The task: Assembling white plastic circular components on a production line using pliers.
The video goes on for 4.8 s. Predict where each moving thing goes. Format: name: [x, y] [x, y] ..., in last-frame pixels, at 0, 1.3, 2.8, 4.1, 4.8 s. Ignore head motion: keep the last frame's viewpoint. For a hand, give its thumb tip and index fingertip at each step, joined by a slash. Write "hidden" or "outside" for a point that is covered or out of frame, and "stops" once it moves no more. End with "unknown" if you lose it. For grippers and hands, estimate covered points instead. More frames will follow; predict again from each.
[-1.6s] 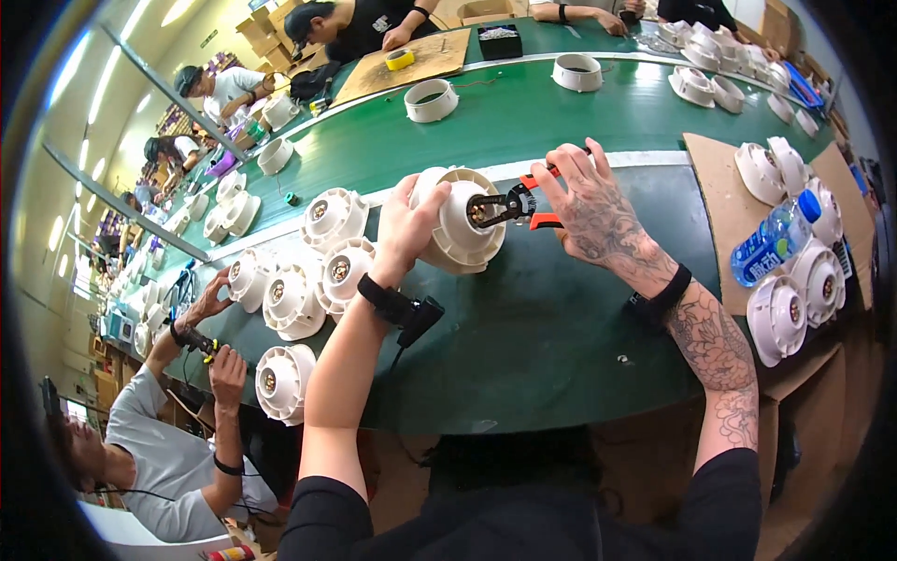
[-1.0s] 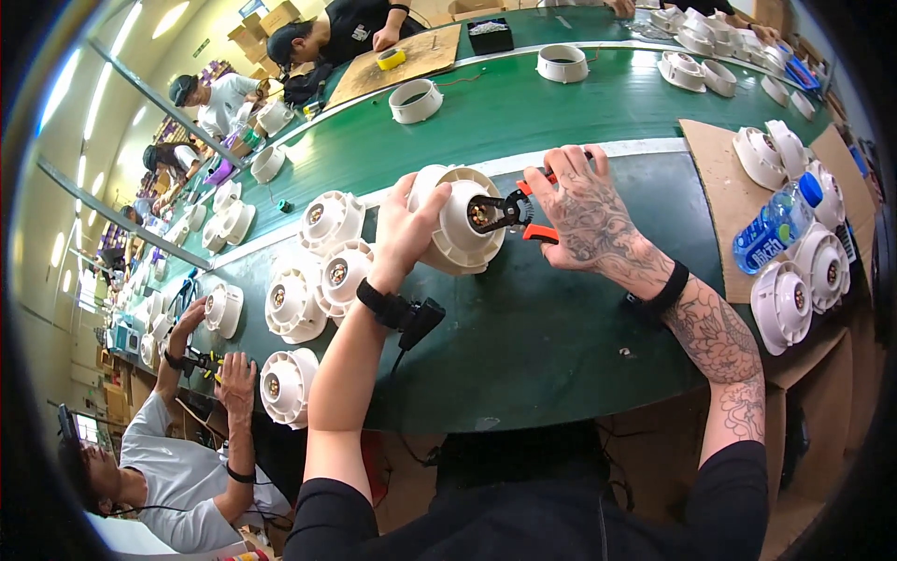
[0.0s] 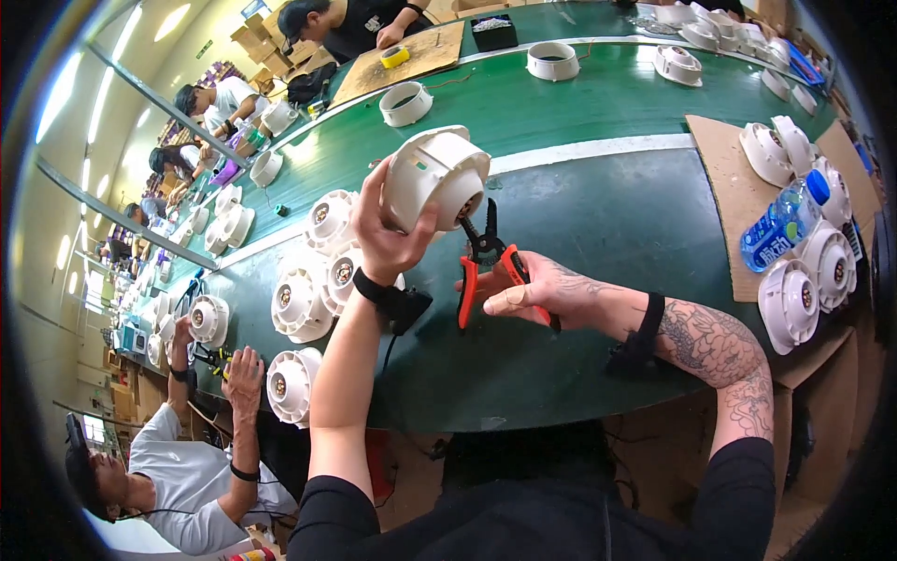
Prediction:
white plastic circular housing: [435, 180] [429, 178] [445, 183] [460, 190] [469, 190]
orange-handled pliers: [488, 252] [503, 252] [513, 249] [509, 265] [512, 263]
left hand: [432, 205]/[394, 155] [422, 203]/[383, 153] [447, 191]/[420, 158] [483, 208]/[440, 176] [489, 215]/[440, 178]
right hand: [488, 309]/[469, 270] [503, 317]/[510, 278] [515, 317]/[518, 282] [505, 324]/[525, 297] [528, 307]/[521, 291]

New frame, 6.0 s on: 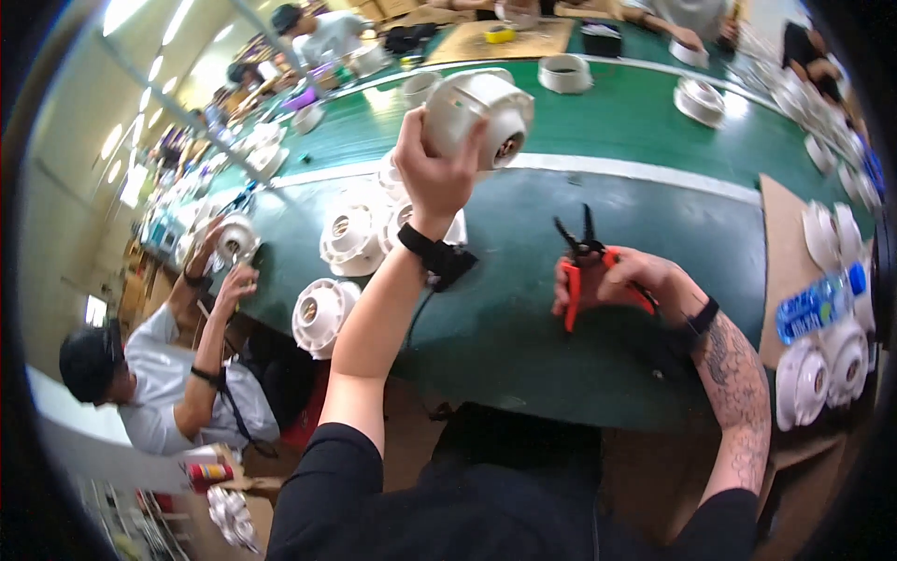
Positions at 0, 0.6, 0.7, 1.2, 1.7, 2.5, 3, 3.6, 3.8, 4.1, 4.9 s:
white plastic circular housing: [478, 118] [299, 196] [294, 216] [312, 216] stops
white plastic circular housing: [699, 101] [699, 101] [699, 101] [699, 101] [699, 101] [646, 88] [629, 103] [508, 235] [486, 225] [476, 231] [461, 235]
orange-handled pliers: [587, 254] [586, 247] [578, 247] [595, 245] [584, 243] [651, 115] [644, 121] [593, 320] [630, 292] [579, 272] [580, 269]
left hand: [484, 124]/[453, 113] [276, 180]/[296, 175] [279, 201]/[295, 201] [326, 328]/[311, 267] [360, 314]/[343, 264] [544, 270]/[570, 265] [537, 251]/[564, 246] [519, 227]/[531, 208] [511, 208]/[511, 188] [500, 197]/[502, 184] [514, 226]/[487, 197]
right hand: [608, 301]/[564, 282] [603, 270]/[564, 268] [600, 271]/[563, 268] [612, 267]/[576, 266] [592, 261]/[563, 267] [652, 128]/[662, 104] [626, 137]/[639, 119] [588, 354]/[579, 311] [605, 314]/[606, 295] [561, 305]/[577, 291] [560, 310]/[580, 298]

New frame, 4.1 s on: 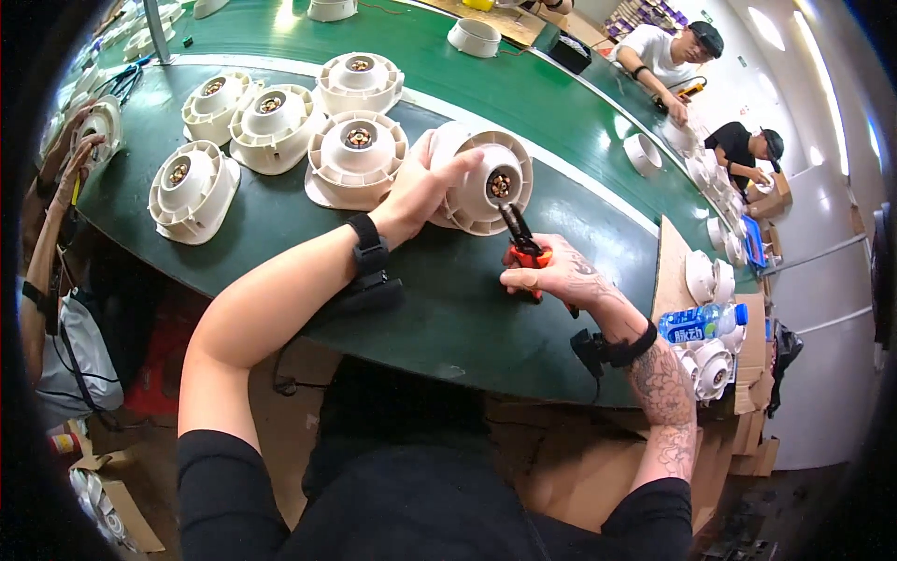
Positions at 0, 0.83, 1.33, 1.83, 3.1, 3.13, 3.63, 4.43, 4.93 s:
white plastic circular housing: [482, 180] [494, 174] [511, 191] [510, 192] [506, 190] [506, 190] [504, 189] [499, 187] [503, 199]
orange-handled pliers: [527, 250] [560, 254] [568, 268] [572, 275] [574, 273] [574, 273] [571, 275] [575, 281] [583, 306]
left hand: [478, 152]/[467, 139] [491, 187]/[467, 147] [493, 209]/[475, 164] [494, 208]/[475, 161] [500, 210]/[481, 162] [502, 211]/[482, 162] [501, 208]/[476, 167] [513, 193]/[482, 158] [507, 206]/[481, 176]
right hand: [507, 278]/[514, 267] [509, 283]/[510, 274] [497, 284]/[510, 293] [502, 282]/[498, 290] [507, 287]/[502, 292] [508, 287]/[503, 292] [503, 295]/[515, 300] [507, 291]/[500, 292] [514, 300]/[510, 308]

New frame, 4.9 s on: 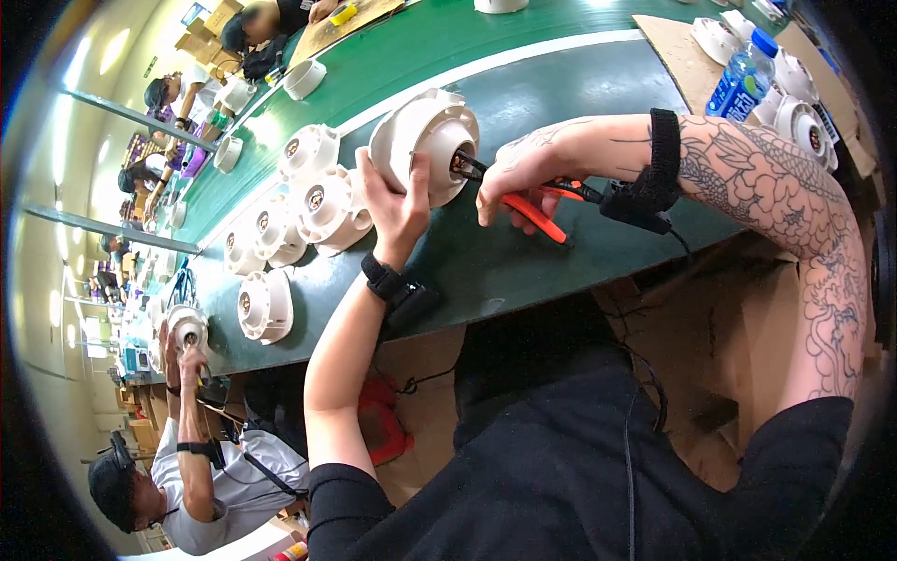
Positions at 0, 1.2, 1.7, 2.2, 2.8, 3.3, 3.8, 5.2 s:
white plastic circular housing: [425, 146] [436, 146] [440, 139] [381, 207] [313, 314] [305, 289] stops
orange-handled pliers: [502, 181] [501, 187] [509, 188] [533, 230] [527, 73] [605, 92] [562, 99] [562, 99]
blue plastic drink bottle: [740, 81] [740, 81] [740, 81] [740, 81] [740, 81] [740, 81] [747, 102] [495, 134]
blue bottle cap: [764, 43] [764, 43] [764, 43] [764, 43] [764, 43] [764, 43] hidden [534, 12]
left hand: [424, 150]/[395, 148] [447, 163]/[406, 158] [452, 149]/[410, 146] [362, 207]/[335, 181] [290, 336]/[250, 311] [410, 311]/[367, 264] [595, 232]/[582, 172] [548, 122]/[530, 80]
right hand: [487, 215]/[506, 220] [505, 232]/[521, 229] [510, 220]/[532, 226] [588, 261]/[591, 252] [520, 117]/[534, 122] [587, 133]/[616, 119] [744, 38]/[766, 50] [477, 10]/[549, 34]

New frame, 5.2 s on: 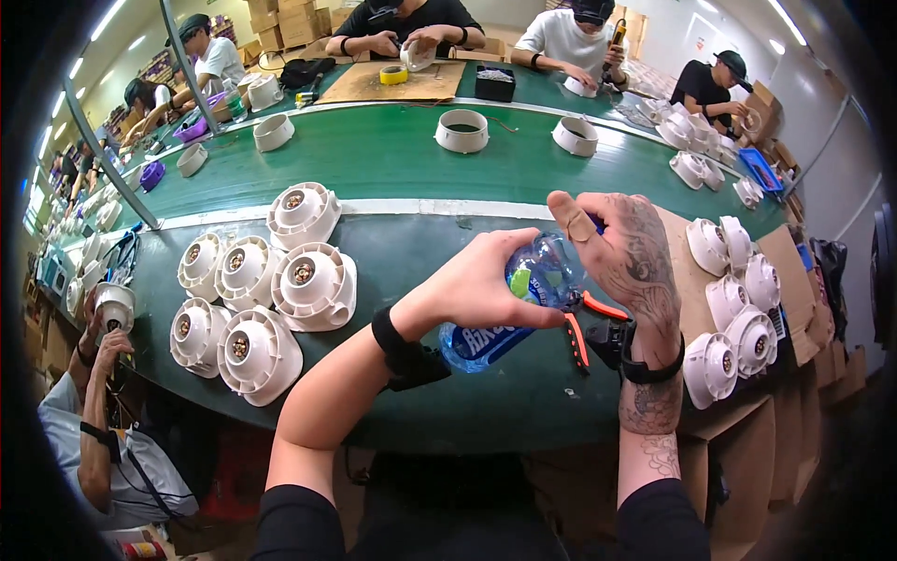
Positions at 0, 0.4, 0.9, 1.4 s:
blue plastic drink bottle: [505, 309] [517, 347] [507, 315] [577, 350]
blue bottle cap: [596, 226] [590, 259] [593, 230] [697, 188]
left hand: [556, 320]/[551, 268] [542, 371]/[586, 324] [546, 340]/[561, 283] [573, 394]/[623, 297]
right hand: [551, 197]/[588, 235] [577, 241]/[583, 259] [552, 221]/[578, 223] [751, 198]/[689, 140]

